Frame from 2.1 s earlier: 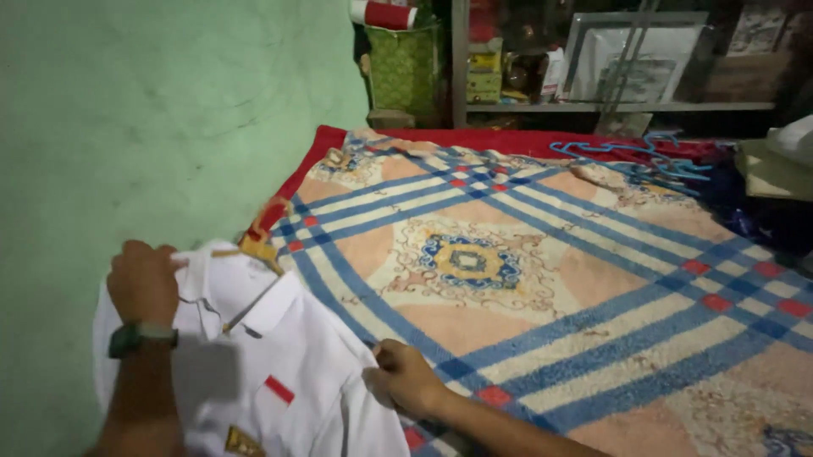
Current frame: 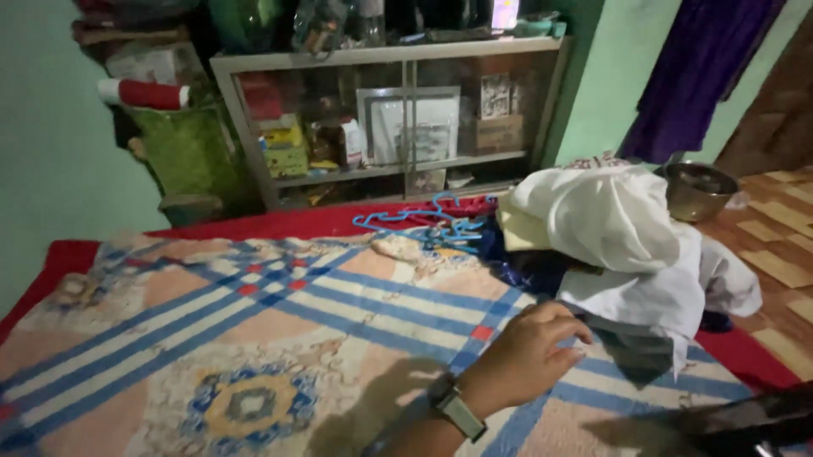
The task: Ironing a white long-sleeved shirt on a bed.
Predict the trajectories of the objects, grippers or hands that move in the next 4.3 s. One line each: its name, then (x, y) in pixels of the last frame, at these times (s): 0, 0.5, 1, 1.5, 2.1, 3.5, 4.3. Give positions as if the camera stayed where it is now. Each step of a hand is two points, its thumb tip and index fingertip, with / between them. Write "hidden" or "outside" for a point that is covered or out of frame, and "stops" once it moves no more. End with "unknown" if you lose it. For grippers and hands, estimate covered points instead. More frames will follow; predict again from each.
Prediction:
white shirt with green sleeve patch: (635, 302) (635, 302) (636, 277) (614, 274) (545, 300) (458, 312) (448, 312)
left hand: (575, 354)/(581, 340) (605, 309)/(608, 277) (562, 263)/(572, 246) (557, 234)/(573, 222) (553, 215)/(558, 198) (376, 199)/(388, 201) (414, 221)/(407, 215)
right hand: (658, 418)/(641, 406) (603, 333)/(612, 326) (580, 326)/(578, 322) (591, 327)/(641, 314) (547, 340)/(577, 317) (552, 341)/(543, 340) (527, 340)/(535, 329)

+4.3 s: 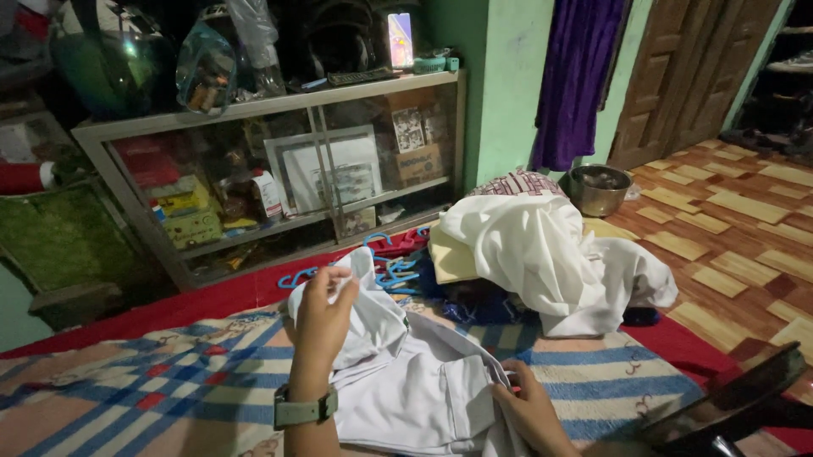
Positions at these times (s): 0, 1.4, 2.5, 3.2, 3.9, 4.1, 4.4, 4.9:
white shirt with green sleeve patch: (406, 374) (393, 373) (396, 373) (358, 398) (349, 414) (300, 456) outside outside
left hand: (355, 282)/(347, 276) (321, 312)/(290, 299) (293, 341)/(270, 346) (210, 407)/(186, 427) (196, 424)/(168, 432) outside outside outside
right hand: (493, 385)/(498, 369) (512, 380)/(516, 362) (465, 453)/(475, 366) (492, 430)/(489, 366) (522, 424)/(511, 409) (525, 420)/(511, 408) (509, 420)/(498, 410) (508, 437)/(511, 396)

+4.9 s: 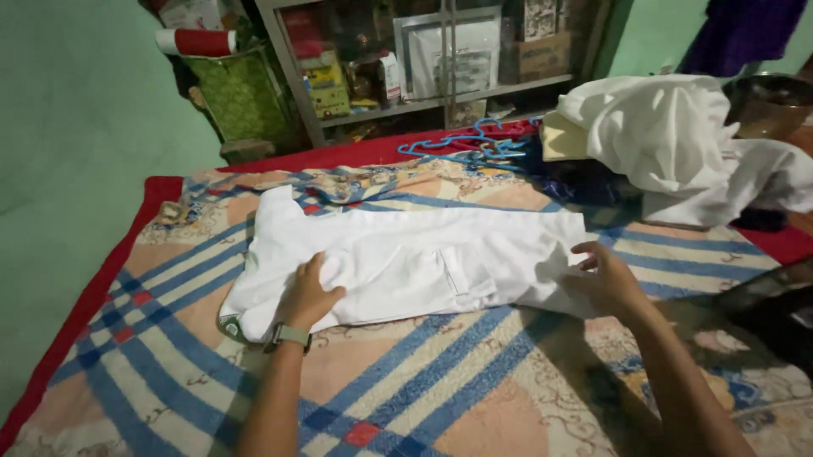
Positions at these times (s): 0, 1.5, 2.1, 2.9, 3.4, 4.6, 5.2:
white shirt with green sleeve patch: (406, 263) (381, 296) stops
left hand: (341, 288)/(320, 255) (270, 443)/outside (234, 316)/(208, 317) (231, 284)/(213, 280) (204, 276)/(208, 275) (226, 303)/(203, 309) (258, 325)/(217, 303)
right hand: (566, 279)/(578, 254) (591, 303)/(613, 306) (606, 296)/(610, 296) (602, 299)/(607, 303) (602, 301)/(611, 311) (601, 304)/(611, 312) (596, 303)/(604, 302)

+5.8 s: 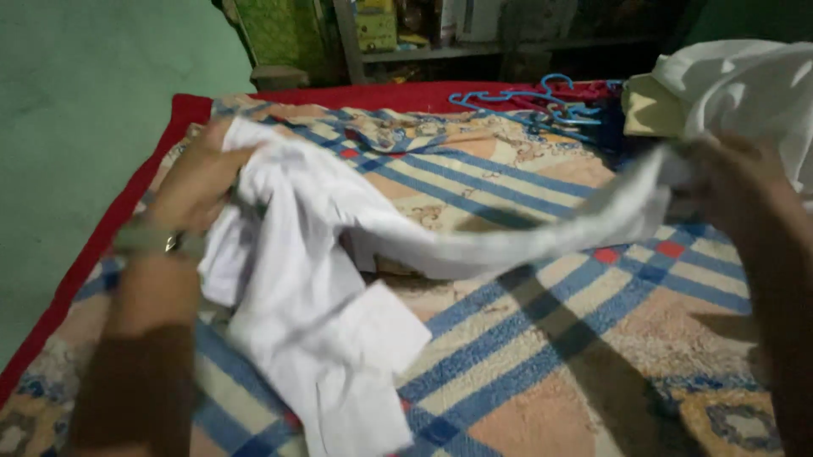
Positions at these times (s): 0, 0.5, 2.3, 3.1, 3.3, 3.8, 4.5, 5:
white shirt with green sleeve patch: (356, 241) (420, 73) (446, 281) (432, 309) (430, 298) (442, 246) (454, 255) (446, 249)
left hand: (259, 143)/(255, 121) (171, 69)/(159, 68) (156, 291)/(145, 273) (268, 269)/(241, 245) (280, 283)/(250, 241) (257, 119)/(235, 91) (328, 241)/(306, 213) (278, 245)/(263, 246)
right hand: (683, 167)/(690, 142) (748, 89)/(746, 89) (737, 369)/(751, 332) (593, 241)/(603, 234) (561, 215)/(584, 197) (620, 149)/(632, 150) (580, 241)/(595, 213) (593, 292)/(588, 256)

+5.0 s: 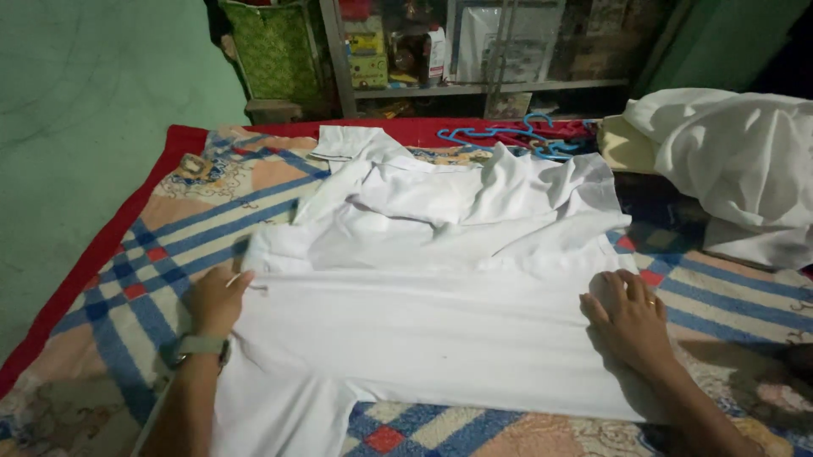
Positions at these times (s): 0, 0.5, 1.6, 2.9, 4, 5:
white shirt with green sleeve patch: (438, 279) (436, 286) (451, 282) (433, 251) (450, 280) (448, 278)
left hand: (263, 277)/(247, 278) (254, 288)/(236, 300) (308, 224)/(285, 209) (230, 366)/(224, 344) (187, 412)/(170, 400) (271, 225)/(250, 221)
right hand: (591, 323)/(585, 285) (589, 308)/(609, 281) (598, 207)/(626, 213) (638, 329)/(651, 307) (689, 344)/(711, 344) (606, 223)/(625, 224)

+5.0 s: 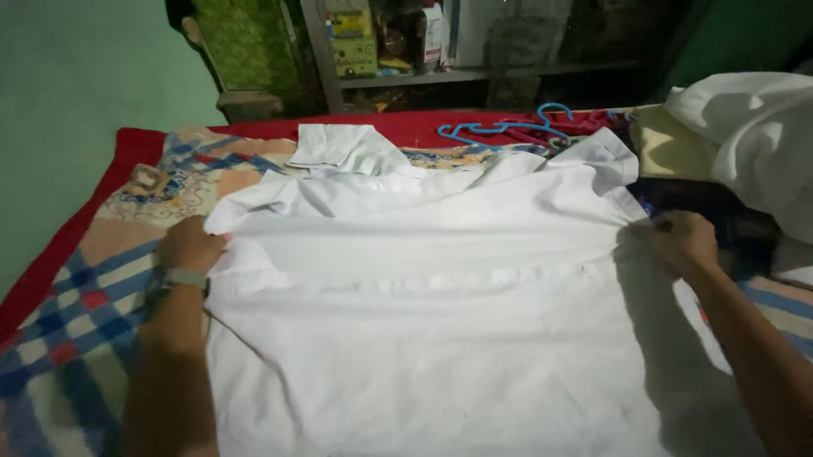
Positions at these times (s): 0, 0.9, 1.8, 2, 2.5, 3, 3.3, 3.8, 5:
white shirt with green sleeve patch: (445, 298) (438, 292) (447, 296) (446, 293) (448, 299) (463, 288) (452, 293) (443, 293) (439, 293)
left hand: (239, 240)/(215, 236) (229, 250)/(205, 230) (221, 387)/(189, 374) (216, 379)/(186, 384) (200, 404)/(183, 407) (374, 380)/(354, 334) (352, 370)/(324, 328) (250, 324)/(227, 318) (399, 353)/(397, 313)
right hand: (625, 232)/(646, 232) (597, 247)/(603, 237) (753, 411)/(754, 404) (740, 410)/(754, 401) (737, 416)/(758, 410) (546, 364)/(558, 316) (629, 430)/(645, 365) (546, 400)/(551, 337) (468, 359)/(471, 304)

